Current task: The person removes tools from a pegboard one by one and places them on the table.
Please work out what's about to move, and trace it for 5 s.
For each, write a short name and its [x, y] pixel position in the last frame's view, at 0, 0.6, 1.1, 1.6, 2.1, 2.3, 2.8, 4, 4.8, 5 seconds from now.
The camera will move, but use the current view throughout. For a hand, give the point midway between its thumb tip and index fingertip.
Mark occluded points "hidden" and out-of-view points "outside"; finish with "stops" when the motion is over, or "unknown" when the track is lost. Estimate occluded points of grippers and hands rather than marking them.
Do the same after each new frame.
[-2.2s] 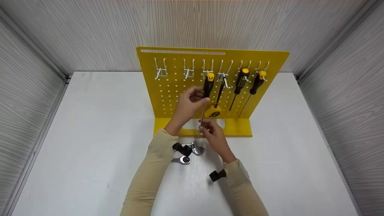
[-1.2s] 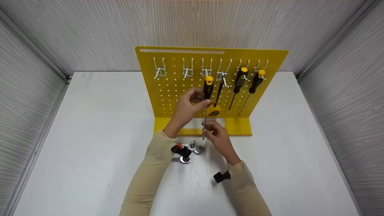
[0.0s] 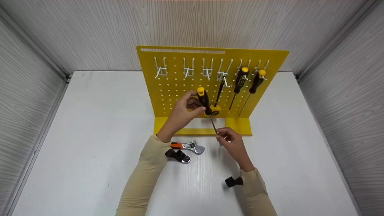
long black and yellow screwdriver: [209, 113] [212, 120] [213, 126] [216, 133] [222, 136] [224, 137] [231, 139] [233, 145] stops
left hand: [201, 100] [198, 109] [197, 118] [199, 129] [206, 134] [208, 136] [215, 138] [216, 143] stops
right hand: [213, 130] [224, 131] [231, 130] [237, 132] [245, 133] [249, 134] [256, 135] [257, 141] stops

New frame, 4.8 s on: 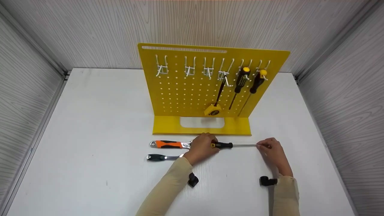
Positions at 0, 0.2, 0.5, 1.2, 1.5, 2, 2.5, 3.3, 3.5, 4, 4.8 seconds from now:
left hand: [215, 144] [215, 144] [214, 144] [215, 138] [213, 132] [209, 116] [210, 101] [218, 94] stops
right hand: [255, 142] [256, 143] [255, 143] [257, 139] [262, 135] [258, 127] [240, 123] [221, 118] [217, 116] [214, 110] [212, 112]

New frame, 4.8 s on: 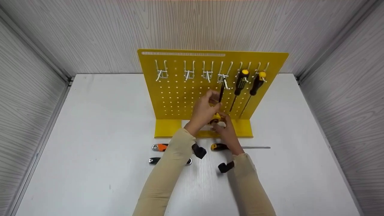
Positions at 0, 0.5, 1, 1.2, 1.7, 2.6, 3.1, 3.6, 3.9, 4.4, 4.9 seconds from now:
yellow tape measure with black strap: [215, 119] [216, 121] [217, 123] [217, 124] [220, 128] [229, 129] [236, 130] [243, 136] [246, 139] [251, 147] [254, 154]
left hand: [219, 97] [219, 98] [220, 99] [221, 100] [222, 104] [226, 107] [227, 110] [223, 115] [220, 121] [217, 138] [216, 150]
right hand: [213, 115] [215, 119] [217, 120] [217, 121] [220, 124] [230, 124] [237, 124] [244, 126] [247, 128] [251, 135] [254, 142]

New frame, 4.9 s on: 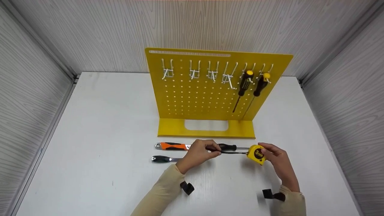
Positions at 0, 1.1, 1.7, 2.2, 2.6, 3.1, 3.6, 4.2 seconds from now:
yellow tape measure with black strap: [257, 154] [258, 162] [257, 162] [257, 160] [257, 161] [261, 159] stops
left hand: [219, 149] [213, 159] [213, 161] [211, 160] [211, 159] [211, 157] [213, 147] [221, 119]
right hand: [257, 143] [255, 151] [255, 150] [254, 150] [255, 150] [258, 148] [265, 139] [254, 125]

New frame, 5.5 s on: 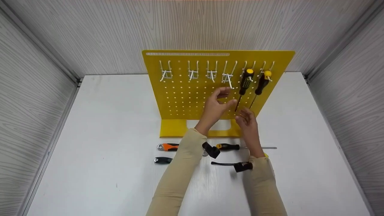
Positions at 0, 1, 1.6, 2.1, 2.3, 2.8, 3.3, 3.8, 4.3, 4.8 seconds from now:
black screwdriver with yellow dotted grip: [242, 92] [242, 92] [243, 94] [244, 96] [244, 98] [246, 103] [240, 108] [234, 116] [223, 125] [207, 129]
left hand: [231, 92] [239, 89] [240, 90] [241, 92] [242, 95] [243, 99] [238, 103] [231, 112] [219, 120] [199, 123]
right hand: [237, 109] [233, 110] [233, 114] [233, 116] [234, 117] [235, 119] [232, 121] [229, 126] [223, 133] [218, 138]

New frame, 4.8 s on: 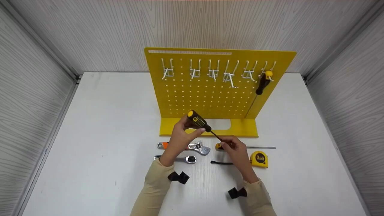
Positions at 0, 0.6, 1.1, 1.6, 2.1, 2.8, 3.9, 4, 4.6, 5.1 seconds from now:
black screwdriver with yellow dotted grip: [207, 128] [195, 135] [182, 148] [175, 157] [173, 164] [173, 170] stops
left hand: [200, 122] [185, 130] [169, 144] [162, 152] [159, 162] [159, 168] [157, 167] [156, 167] [159, 158] [174, 144]
right hand: [218, 137] [213, 142] [204, 150] [199, 157] [196, 164] [196, 168] [197, 169] [197, 169] [209, 163] [239, 141]

